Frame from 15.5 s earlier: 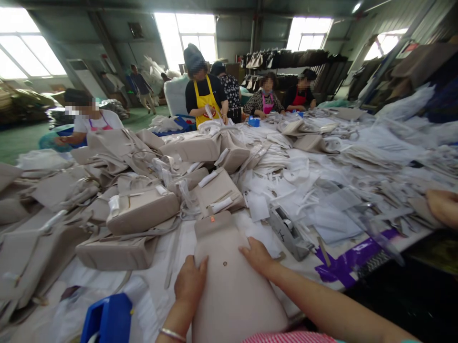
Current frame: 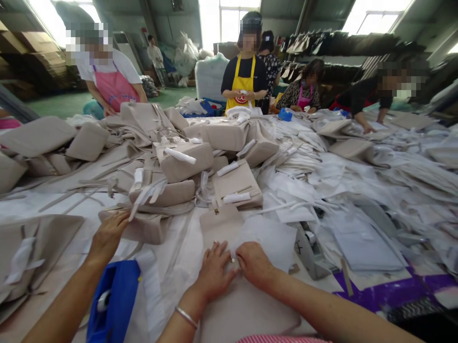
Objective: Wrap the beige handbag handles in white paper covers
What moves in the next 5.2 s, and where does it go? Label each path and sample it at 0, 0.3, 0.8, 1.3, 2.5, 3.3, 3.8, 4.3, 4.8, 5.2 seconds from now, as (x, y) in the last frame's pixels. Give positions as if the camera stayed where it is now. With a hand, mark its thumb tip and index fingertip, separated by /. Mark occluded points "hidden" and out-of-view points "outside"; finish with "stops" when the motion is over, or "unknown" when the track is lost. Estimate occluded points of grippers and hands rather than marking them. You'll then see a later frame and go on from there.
beige flap handbag: (243, 291) (243, 291) (243, 291) (243, 291) (243, 291) (243, 291) (238, 280) (242, 290) (247, 304) (243, 320)
white wrapping paper sheet: (265, 243) (256, 256) (243, 259) stops
left hand: (237, 269)/(234, 253) (230, 261)/(216, 240) (210, 256)/(197, 236) (209, 251)/(206, 239) (241, 262)/(237, 242) (239, 264)/(238, 243) (241, 268)/(239, 246) (242, 267)/(240, 245) (229, 278)/(230, 259) (219, 285)/(211, 278)
right hand: (241, 257)/(238, 260) (227, 247)/(226, 249) (227, 254)/(223, 244) (225, 274)/(221, 248) (243, 262)/(238, 240) (238, 251)/(233, 240) (216, 217)/(218, 208) (228, 241)/(228, 243) (237, 256)/(235, 260) (235, 259)/(235, 262)

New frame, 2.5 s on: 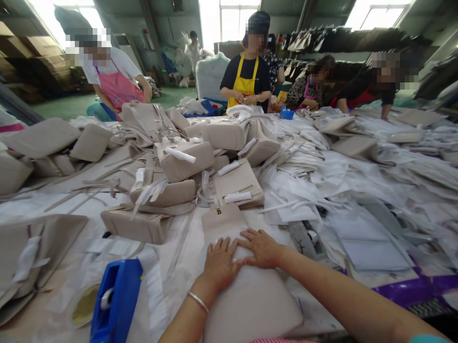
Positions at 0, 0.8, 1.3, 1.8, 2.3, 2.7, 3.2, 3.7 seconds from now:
beige flap handbag: (245, 288) (245, 288) (243, 281) (245, 289) (248, 293) (246, 296) (247, 298) (248, 304)
left hand: (241, 261)/(237, 241) (239, 263)/(238, 242) (240, 266)/(239, 244) (242, 266)/(240, 244) (228, 277)/(229, 258) (219, 284)/(211, 276) (222, 292)/(216, 278) (223, 297)/(215, 278)
right hand: (243, 261)/(238, 239) (237, 250)/(233, 239) (216, 216)/(218, 207) (227, 240)/(228, 242) (237, 255)/(235, 259) (235, 258)/(235, 261) (235, 261)/(235, 264) (236, 273)/(234, 274)

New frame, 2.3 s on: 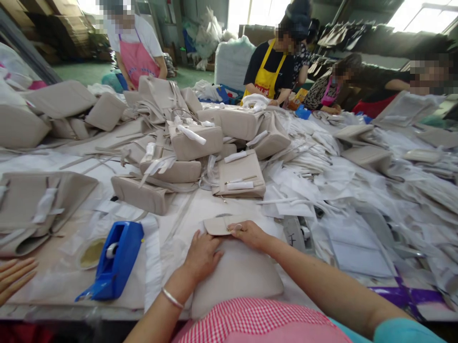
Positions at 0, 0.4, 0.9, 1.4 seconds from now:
beige flap handbag: (236, 267) (234, 271) (234, 274) (234, 279)
left hand: (221, 251)/(224, 236) (211, 255)/(205, 249) (214, 262)/(209, 251) (213, 266)/(208, 251)
right hand: (232, 234)/(229, 238) (229, 236)/(229, 239) (229, 239)/(228, 243) (228, 249)/(226, 251)

